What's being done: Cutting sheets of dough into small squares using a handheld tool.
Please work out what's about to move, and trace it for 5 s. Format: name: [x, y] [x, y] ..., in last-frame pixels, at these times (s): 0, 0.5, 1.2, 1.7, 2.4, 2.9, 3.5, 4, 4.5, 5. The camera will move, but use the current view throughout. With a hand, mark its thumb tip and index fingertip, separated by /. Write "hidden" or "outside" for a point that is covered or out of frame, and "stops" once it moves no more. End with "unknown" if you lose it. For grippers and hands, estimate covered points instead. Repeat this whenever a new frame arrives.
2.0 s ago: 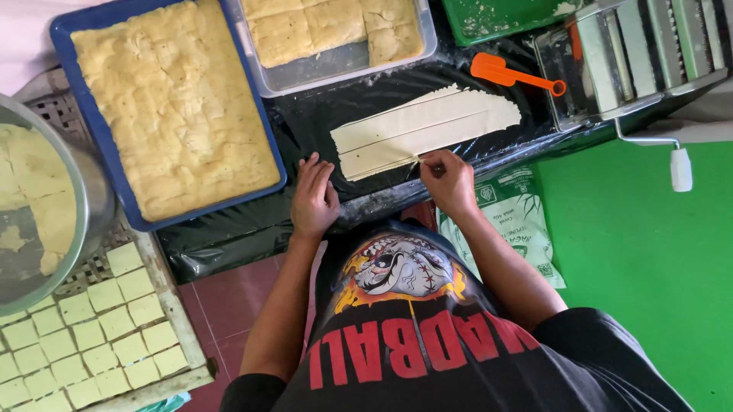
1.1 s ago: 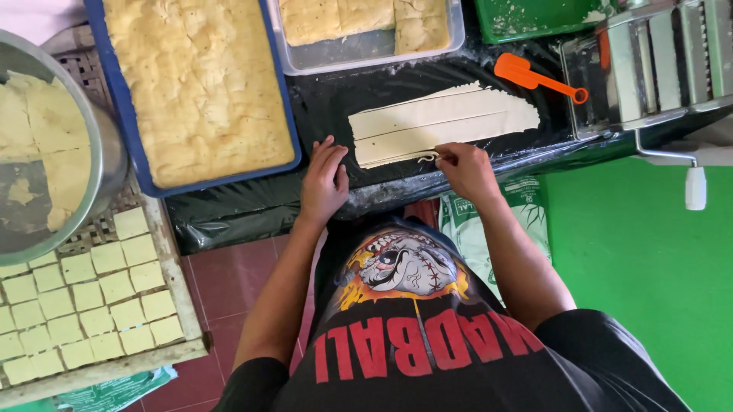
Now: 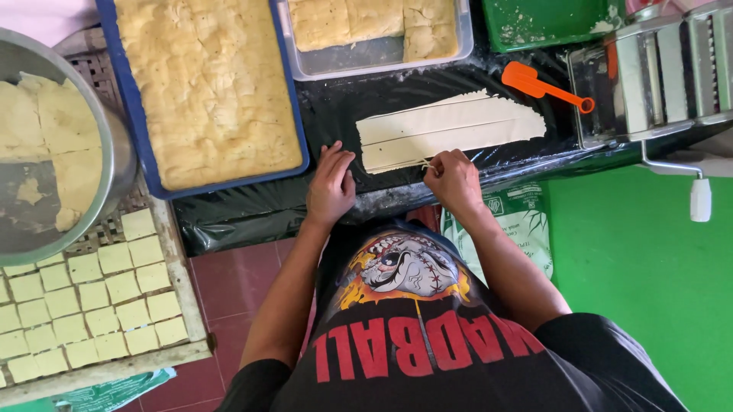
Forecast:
thin dough trimming: [405, 165] [365, 164] [361, 152] [351, 161] [364, 164] [369, 162] [378, 122] [368, 20] [371, 13] [371, 13]
left hand: [349, 169]/[354, 154] [369, 180]/[365, 147] [361, 165]/[357, 149] [347, 156]/[351, 146] [365, 161]/[371, 159] [370, 156]/[372, 151] [353, 163]/[336, 124] [312, 170]/[306, 150] [324, 173]/[322, 157] [336, 169]/[334, 156]
right hand: [432, 173]/[435, 169] [380, 170]/[379, 161] [372, 145]/[376, 136] [356, 167]/[355, 154] [370, 159]/[364, 151] [371, 152]/[369, 145] [380, 115]/[378, 104] [363, 17]/[366, 18] [450, 29]/[449, 36] [490, 104]/[488, 102]

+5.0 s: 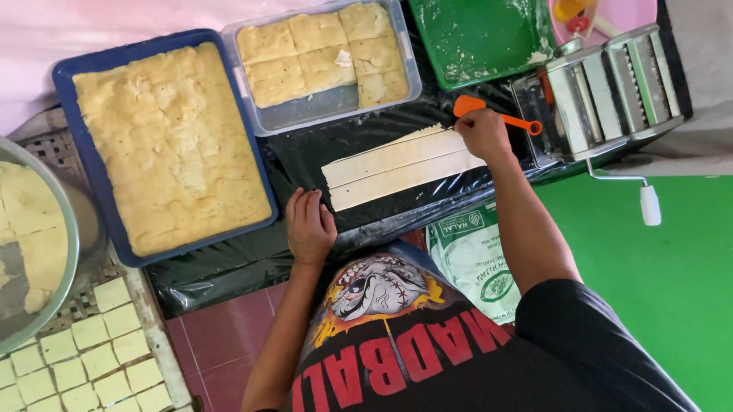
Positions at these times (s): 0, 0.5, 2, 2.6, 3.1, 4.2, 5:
tapered ragged dough trimming: [419, 133] [421, 134] [354, 146] [229, 170] [276, 149] [312, 159] [311, 159]
right hand: [459, 128]/[457, 126] [450, 126]/[455, 128] [387, 136]/[383, 127] [365, 118]/[366, 110] [362, 111]/[364, 104] [336, 146]/[331, 141] [331, 155]/[326, 161]

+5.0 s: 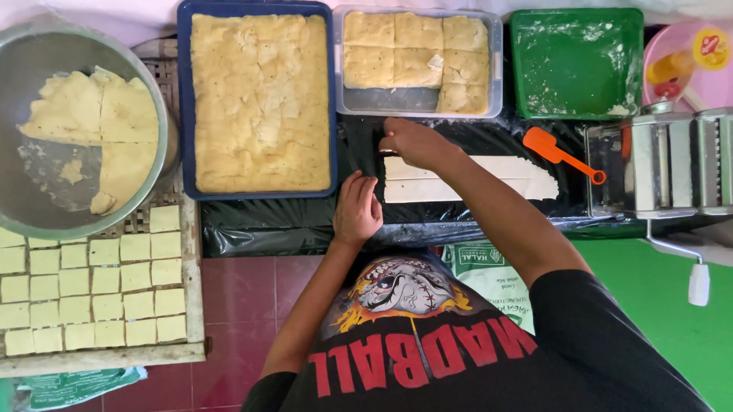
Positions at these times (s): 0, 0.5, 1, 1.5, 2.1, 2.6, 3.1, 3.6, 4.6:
orange plastic dough cutter: [561, 156] [561, 156] [561, 156] [561, 156] [561, 156] [561, 156] [561, 156] [577, 153] [477, 199]
tapered ragged dough trimming: [387, 147] [417, 144] [416, 144] [414, 144] [386, 143] [392, 132] [418, 102] [447, 67] [447, 67]
left hand: [372, 194]/[375, 178] [372, 193]/[376, 178] [372, 192]/[376, 177] [372, 192]/[376, 177] [372, 192]/[375, 177] [371, 193]/[376, 177] [371, 197]/[376, 179] [372, 194]/[376, 180] [379, 204]/[392, 156]
right hand: [391, 147]/[385, 152] [430, 146]/[428, 141] [422, 148]/[422, 137] [418, 147]/[424, 140] [391, 146]/[393, 147] [399, 136]/[396, 130] [446, 82]/[444, 77] [546, 135]/[545, 126] [461, 207]/[464, 190]

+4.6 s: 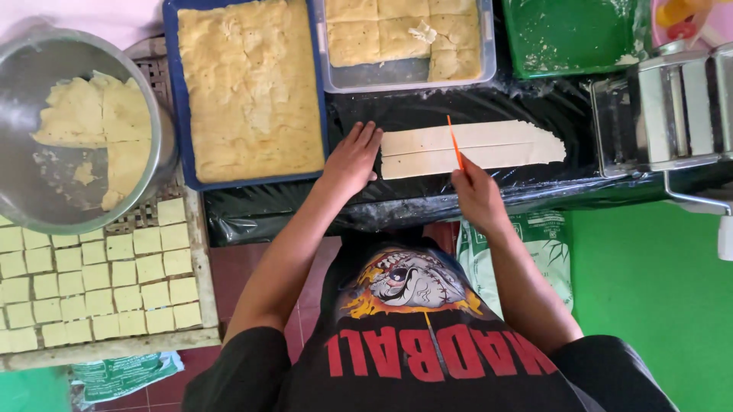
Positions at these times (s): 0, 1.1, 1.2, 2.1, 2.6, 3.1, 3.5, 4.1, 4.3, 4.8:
orange plastic dough cutter: [460, 162] [397, 167] [397, 167] [396, 166] [397, 181] [407, 220] [417, 192] [410, 167] stops
left hand: [372, 181]/[379, 131] [361, 170]/[386, 127] [360, 169]/[385, 126] [360, 162]/[383, 121] [359, 155]/[382, 121] [361, 157]/[383, 119] [362, 154]/[381, 120] [382, 131]/[396, 124] stops
right hand: [449, 175]/[453, 158] [394, 153]/[403, 155] [393, 154]/[402, 155] [392, 152]/[399, 154] [393, 169]/[399, 170] [397, 207]/[407, 208] [409, 180]/[418, 181] [405, 155]/[415, 157] stops

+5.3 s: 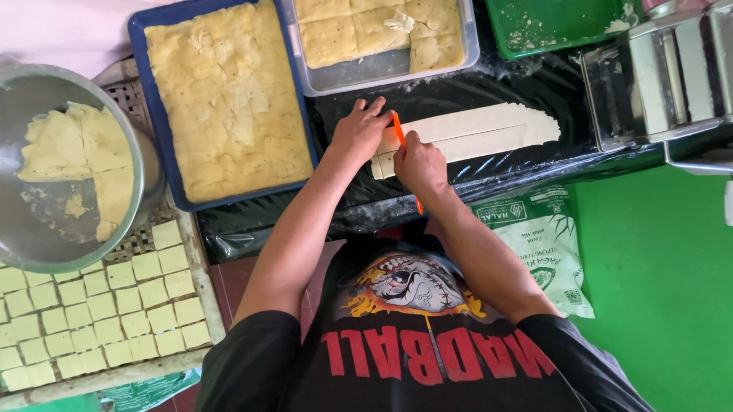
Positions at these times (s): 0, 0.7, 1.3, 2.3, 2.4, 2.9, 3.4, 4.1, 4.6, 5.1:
orange plastic dough cutter: [408, 160] [428, 210] [427, 155] [427, 167] [430, 179] [450, 185] [443, 147] [443, 148] [449, 182] [472, 169]
left hand: [377, 125]/[391, 118] [372, 124]/[388, 113] [395, 116]/[410, 114] [395, 117]/[411, 109] [394, 117]/[411, 108] [396, 116]/[410, 109] [416, 111]/[425, 111] [420, 109]/[422, 113] [413, 110]/[429, 108] [424, 108]/[440, 107]
right hand: [402, 150]/[409, 150] [415, 197]/[425, 196] [419, 145]/[428, 144] [420, 154]/[429, 154] [421, 167]/[428, 167] [441, 174]/[451, 173] [437, 136]/[447, 138] [434, 137]/[443, 137] [440, 170]/[447, 169] [466, 157]/[475, 157]

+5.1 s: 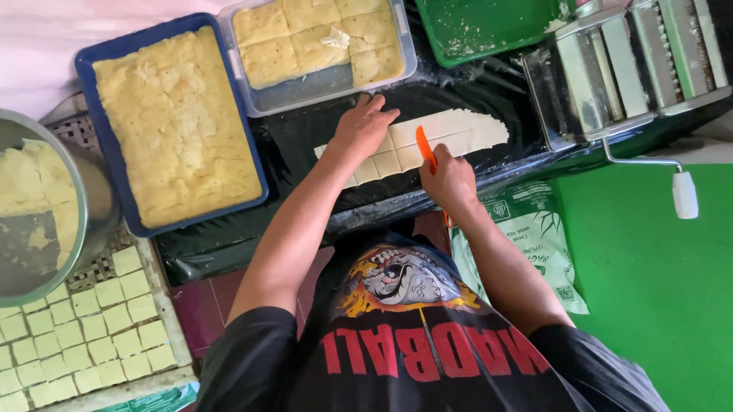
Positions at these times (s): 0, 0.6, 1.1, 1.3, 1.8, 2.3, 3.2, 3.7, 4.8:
orange plastic dough cutter: [434, 175] [425, 152] [424, 153] [425, 158] [450, 208] [449, 151] [447, 150] [459, 192] [472, 148]
left hand: [379, 119]/[396, 117] [402, 114]/[405, 116] [404, 113]/[402, 117] [404, 112]/[404, 117] [391, 114]/[407, 112] [417, 111]/[427, 110] [425, 109]/[427, 113] [419, 110]/[433, 110] [448, 106]/[456, 111]
right hand: [426, 164]/[436, 163] [417, 141]/[426, 141] [417, 142]/[425, 142] [418, 147]/[427, 146] [437, 199]/[446, 196] [440, 140]/[449, 139] [441, 139]/[448, 140] [448, 183]/[456, 179] [466, 138]/[474, 136]

